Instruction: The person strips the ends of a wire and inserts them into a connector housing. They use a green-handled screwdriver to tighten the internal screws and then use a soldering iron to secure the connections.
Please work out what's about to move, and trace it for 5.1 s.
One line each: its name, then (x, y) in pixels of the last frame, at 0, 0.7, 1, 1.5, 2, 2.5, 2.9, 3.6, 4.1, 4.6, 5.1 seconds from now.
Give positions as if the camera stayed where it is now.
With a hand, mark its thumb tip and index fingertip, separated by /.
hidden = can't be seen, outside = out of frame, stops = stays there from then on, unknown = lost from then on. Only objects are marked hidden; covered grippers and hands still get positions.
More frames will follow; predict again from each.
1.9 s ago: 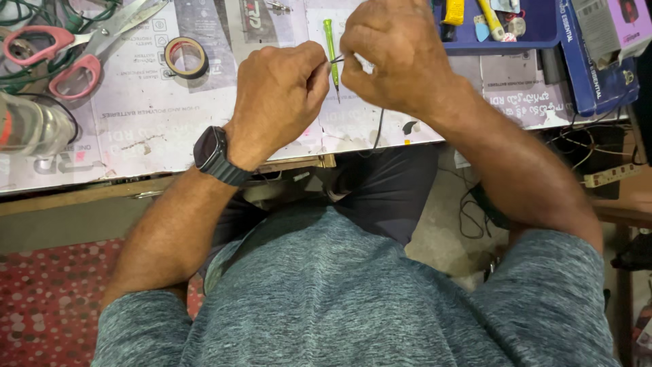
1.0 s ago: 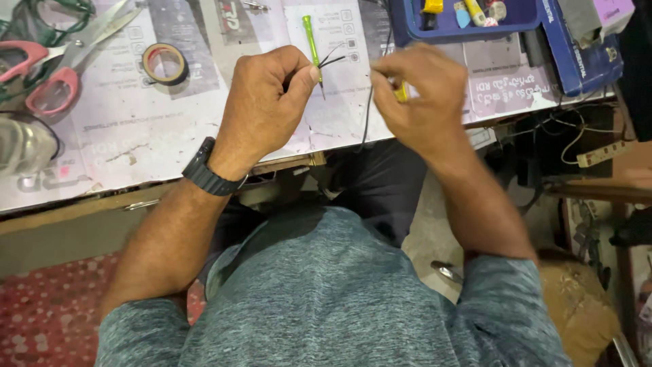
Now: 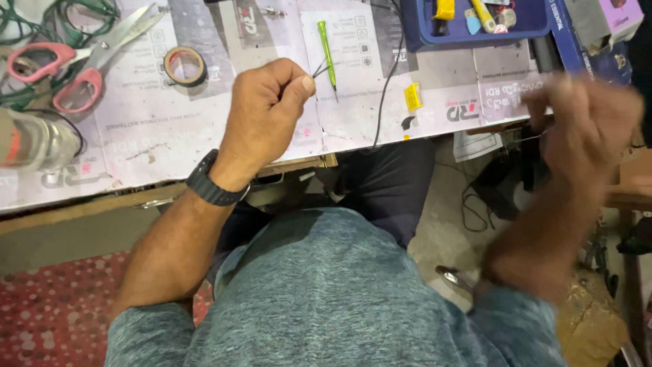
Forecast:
thin black cable: (317, 73) (330, 80) (332, 81) (330, 83) (333, 84) (347, 94) (349, 117) (334, 105) (349, 112) (339, 121) (353, 121)
small yellow box: (414, 97) (414, 97) (414, 97) (414, 97) (426, 92) (446, 80) stops
left hand: (309, 81)/(305, 98) (325, 84)/(317, 100) (325, 87)/(321, 101) (326, 89)/(319, 107) (327, 89)/(321, 106) (341, 100)/(339, 116) (324, 87)/(308, 77) (326, 104)/(319, 104) (290, 93)/(278, 96) (331, 122)/(328, 119) (293, 128)/(293, 122)
right hand: (562, 79)/(532, 92) (352, 91)/(353, 59) (343, 76)/(344, 74) (512, 137)/(519, 130) (407, 100)/(429, 74) (365, 108)/(362, 90) (353, 98)/(351, 93) (336, 110)/(341, 116) (353, 117)/(355, 121) (342, 125)/(346, 128) (356, 128)/(360, 132)

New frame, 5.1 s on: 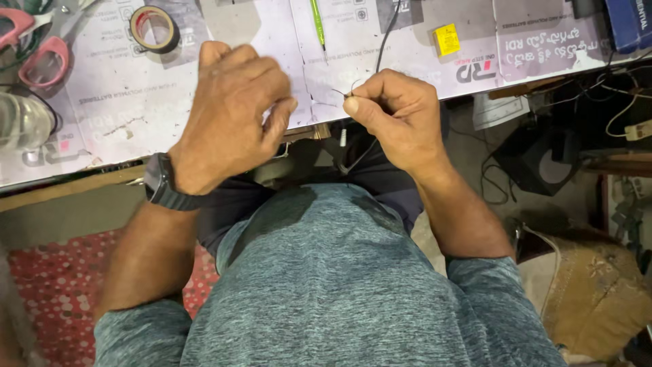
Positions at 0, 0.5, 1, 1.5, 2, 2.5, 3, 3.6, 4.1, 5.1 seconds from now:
thin black cable: (347, 95) (332, 103) (334, 108) (339, 113) (329, 112) (345, 101) (332, 104) (325, 94) (329, 92) (311, 86)
left hand: (278, 103)/(277, 97) (302, 89)/(288, 93) (324, 107)/(336, 85) (261, 48)/(255, 41) (322, 112)/(316, 107) (303, 103)/(297, 88) (322, 104)/(324, 98) (319, 82)/(301, 100) (314, 103)/(306, 72) (299, 57)/(278, 91)
right hand: (351, 103)/(356, 107) (337, 110)/(344, 115) (342, 112)/(344, 118) (343, 117)/(351, 120) (336, 117)/(344, 122) (349, 107)/(352, 112) (340, 105)/(338, 106) (327, 102)/(331, 102) (337, 94)/(335, 103) (321, 87)/(318, 89)

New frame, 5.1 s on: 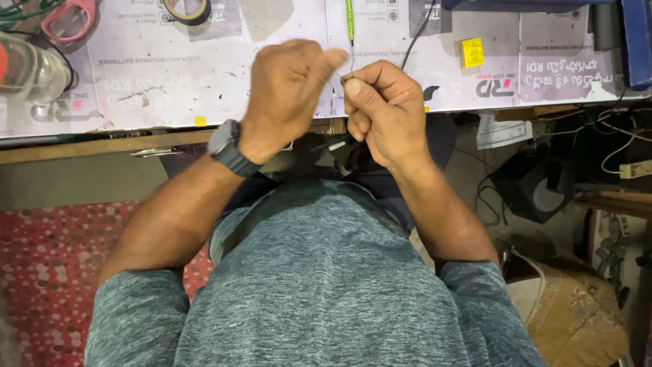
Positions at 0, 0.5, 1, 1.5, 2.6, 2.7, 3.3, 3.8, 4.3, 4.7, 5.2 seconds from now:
thin black cable: (343, 80) (346, 82) (340, 78) (340, 80) (335, 93) (337, 89) (340, 83) (333, 89) (330, 94) stops
left hand: (337, 49)/(309, 81) (346, 79)/(333, 73) (346, 57)/(314, 77) (341, 80)/(328, 75) (345, 81)/(324, 74) (344, 76)/(319, 75) (336, 88)/(325, 63) (339, 75)/(312, 83) (328, 67)/(308, 71) (338, 83)/(319, 82) (337, 65)/(299, 83)
right hand: (354, 81)/(350, 84) (357, 81)/(352, 91) (352, 78)/(346, 87) (354, 76)/(348, 88) (347, 89)/(340, 99) (341, 91)/(343, 96) (348, 85)/(339, 94) (341, 87)/(338, 98) (342, 89)/(335, 99) stops

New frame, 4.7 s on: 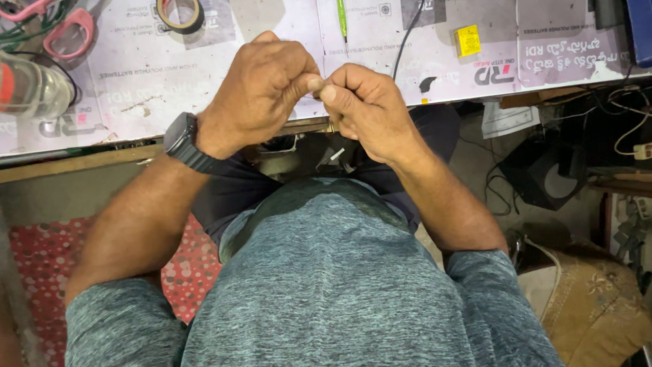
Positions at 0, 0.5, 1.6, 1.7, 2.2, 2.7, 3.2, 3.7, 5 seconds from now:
thin black cable: (318, 92) (316, 92) (328, 80) (329, 79) (327, 82) (333, 81) (325, 81) stops
left hand: (326, 82)/(307, 81) (324, 63)/(287, 82) (321, 58)/(289, 82) (309, 50)/(283, 79) (323, 77)/(307, 82) (300, 63)/(293, 62) (305, 75)/(307, 69) (309, 73)/(300, 78) (303, 86)/(305, 75)
right hand: (329, 87)/(327, 102) (328, 87)/(323, 99) (336, 83)/(338, 86) (337, 82)/(338, 88) (331, 88)/(331, 91) (340, 84)/(339, 86) (332, 83)/(332, 86) (325, 81)/(322, 75) (327, 82)/(327, 82)

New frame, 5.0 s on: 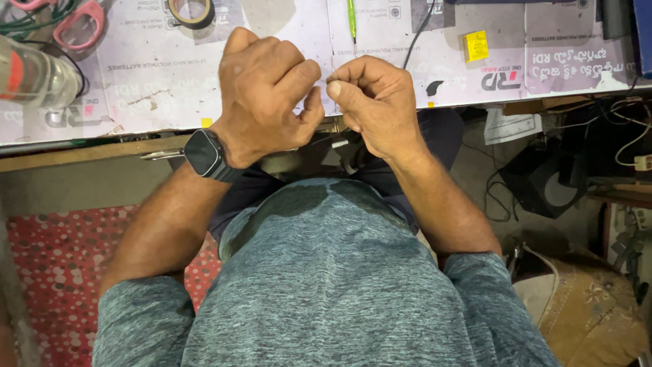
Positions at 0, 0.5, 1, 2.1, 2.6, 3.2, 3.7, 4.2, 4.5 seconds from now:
left hand: (311, 88)/(313, 78) (320, 83)/(314, 85) (318, 77)/(315, 85) (317, 73)/(316, 80) (315, 68)/(318, 70) (323, 74)/(326, 72) (329, 84)/(335, 73) (333, 86)/(333, 77) (329, 80)/(327, 75)
right hand: (334, 85)/(334, 85) (337, 88)/(334, 81) (339, 83)/(334, 80) (336, 83)/(336, 76) (328, 85)/(335, 67) (331, 77)/(336, 77) (341, 87)/(341, 90) (337, 91)/(338, 94) (339, 93)/(338, 87)

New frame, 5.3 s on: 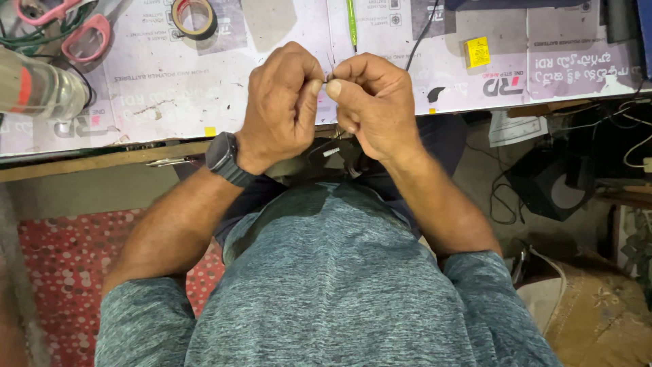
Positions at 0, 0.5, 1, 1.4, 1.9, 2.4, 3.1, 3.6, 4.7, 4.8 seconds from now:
thin black cable: (328, 80) (333, 76) (331, 80) (330, 80) (341, 76) (359, 57) (375, 27) (365, 14) (362, 21) (361, 21)
left hand: (323, 77)/(313, 80) (313, 74)/(313, 63) (329, 81)/(318, 80) (326, 78)/(315, 83) (278, 7)/outside outside (324, 15)/(328, 1) (327, 16)/outside (335, 27)/(335, 6) (335, 26)/(334, 5)
right hand: (334, 82)/(334, 77) (337, 81)/(338, 78) (333, 89)/(336, 83) (332, 90)/(334, 83) (345, 83)/(346, 77) (363, 63)/(364, 59) (372, 33)/(376, 27) (367, 20)/(370, 17) (362, 25)/(366, 22) (362, 27)/(366, 22)

